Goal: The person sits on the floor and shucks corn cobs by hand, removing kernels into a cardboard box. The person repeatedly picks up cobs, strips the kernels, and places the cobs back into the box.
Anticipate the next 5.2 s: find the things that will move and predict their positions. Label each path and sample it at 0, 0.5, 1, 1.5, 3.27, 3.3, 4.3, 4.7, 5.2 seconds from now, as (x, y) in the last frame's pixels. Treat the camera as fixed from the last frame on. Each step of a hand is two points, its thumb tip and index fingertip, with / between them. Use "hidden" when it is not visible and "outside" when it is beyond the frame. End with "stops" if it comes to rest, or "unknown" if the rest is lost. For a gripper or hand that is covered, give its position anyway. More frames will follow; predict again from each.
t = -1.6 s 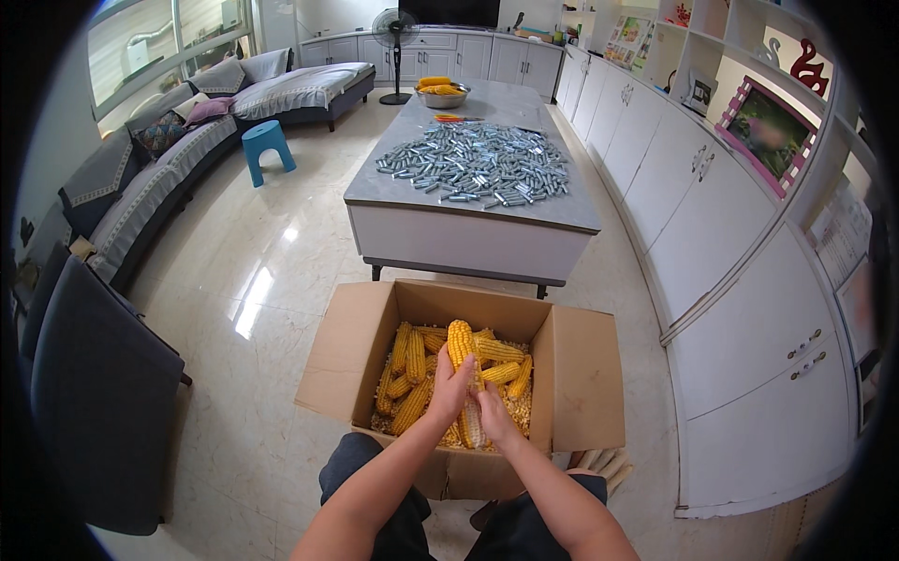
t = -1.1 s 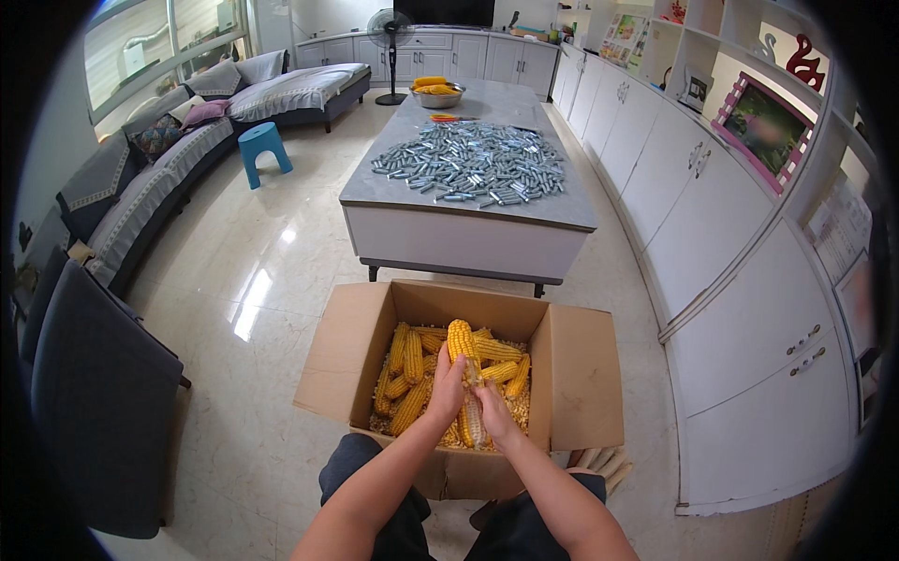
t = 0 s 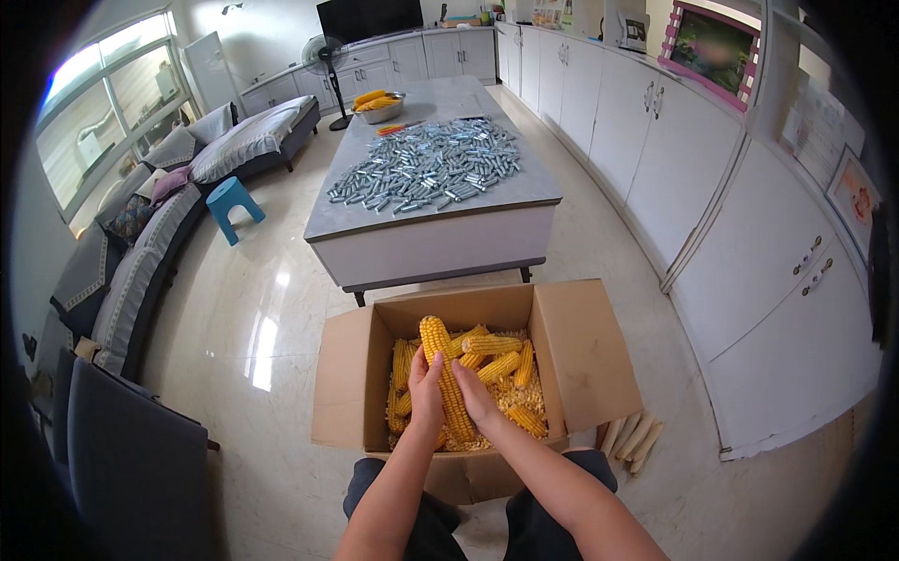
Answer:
left hand: (434, 353)/(435, 342) (436, 358)/(448, 350) (436, 361)/(451, 353) (428, 363)/(445, 354) (432, 364)/(447, 355) (433, 364)/(448, 355) (436, 364)/(451, 357) (431, 363)/(447, 355) (432, 349)/(441, 348)
right hand: (464, 364)/(451, 361) (465, 358)/(467, 349) (460, 364)/(461, 346) (459, 361)/(455, 345) (458, 365)/(452, 351) (459, 365)/(452, 351) (459, 366)/(457, 353) (461, 365)/(453, 352) (445, 393)/(465, 367)

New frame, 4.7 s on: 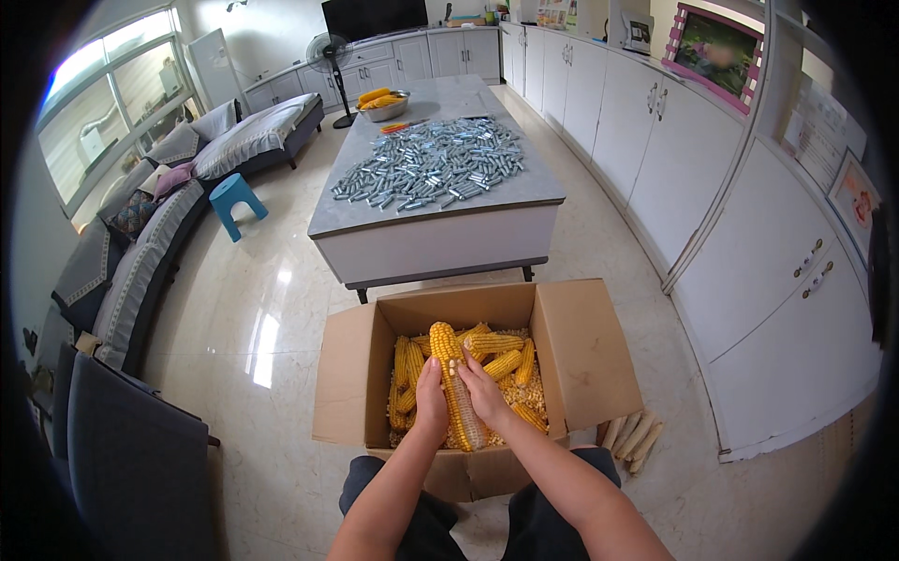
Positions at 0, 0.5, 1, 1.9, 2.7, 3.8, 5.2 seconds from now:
right hand: (463, 362)/(455, 349) (447, 390)/(466, 364) (455, 396)/(476, 364) (457, 396)/(462, 372) (459, 397)/(462, 369) (452, 402)/(463, 371) (461, 395)/(461, 376)

